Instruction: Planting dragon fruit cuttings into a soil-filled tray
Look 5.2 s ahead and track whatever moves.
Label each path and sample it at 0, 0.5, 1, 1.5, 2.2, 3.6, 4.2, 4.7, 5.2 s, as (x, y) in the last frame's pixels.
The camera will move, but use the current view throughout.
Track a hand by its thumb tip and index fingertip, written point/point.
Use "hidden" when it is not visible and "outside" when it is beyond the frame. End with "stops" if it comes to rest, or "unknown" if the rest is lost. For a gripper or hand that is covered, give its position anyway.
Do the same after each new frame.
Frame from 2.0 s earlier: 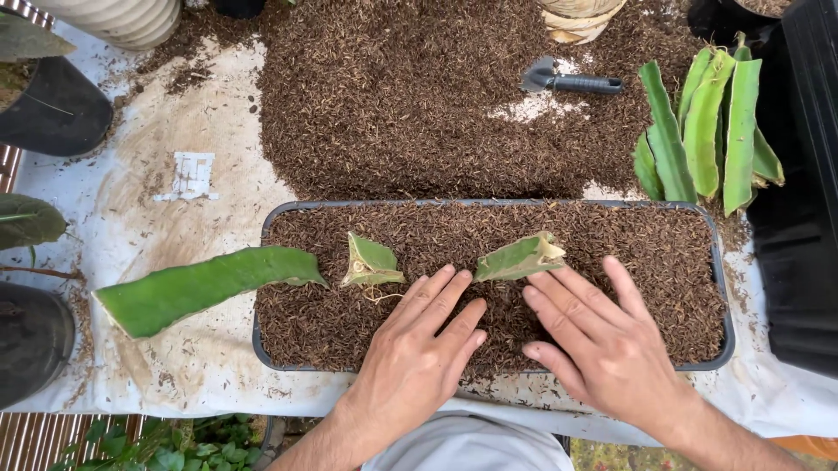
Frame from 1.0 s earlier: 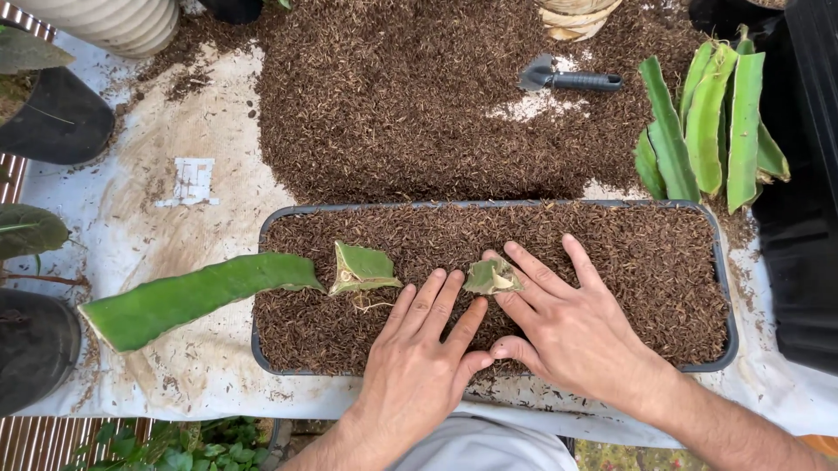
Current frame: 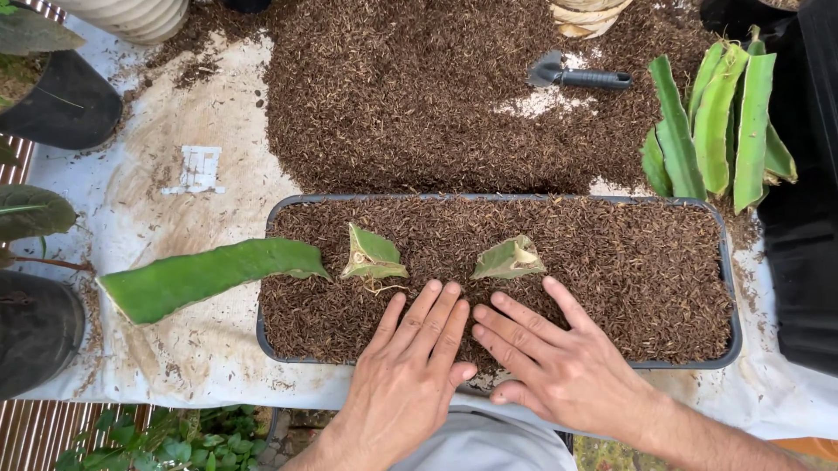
rectangular soil-filled planter tray: (498, 280) (498, 280) (498, 280) (498, 280) (493, 279) (411, 278) stops
left hand: (473, 365)/(465, 303) (426, 358)/(410, 311) (414, 353)/(410, 311) (424, 341)/(423, 316) (595, 365)/(557, 276) (508, 338)/(463, 262) (481, 344)/(465, 278) (493, 348)/(460, 280) (492, 351)/(463, 275)
right hand: (488, 395)/(475, 331) (477, 400)/(453, 338) (474, 398)/(446, 335) (493, 397)/(466, 340) (619, 201)/(648, 224) (487, 316)/(471, 276) (482, 316)/(478, 275) stops

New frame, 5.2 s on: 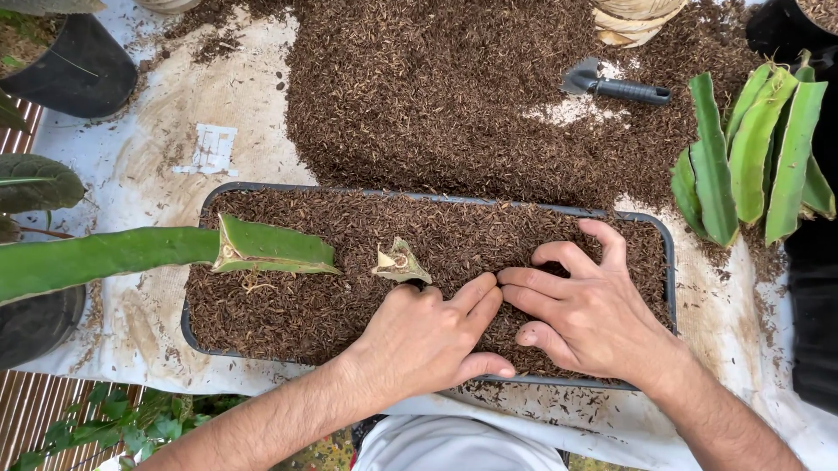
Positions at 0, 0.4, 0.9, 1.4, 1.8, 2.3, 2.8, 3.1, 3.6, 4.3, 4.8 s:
left hand: (514, 372)/(489, 290) (508, 373)/(486, 292) (515, 366)/(479, 300) (519, 372)/(476, 299) (518, 372)/(466, 314) (518, 372)/(470, 308) (512, 370)/(466, 306) (514, 375)/(466, 310) stops
right hand: (515, 334)/(507, 292) (530, 352)/(505, 290) (509, 325)/(511, 301) (502, 337)/(504, 294) (516, 330)/(529, 307) (493, 337)/(506, 303) (510, 345)/(502, 300) (485, 337)/(497, 299) (495, 337)/(517, 308) (476, 338)/(507, 309) (479, 349)/(492, 306)

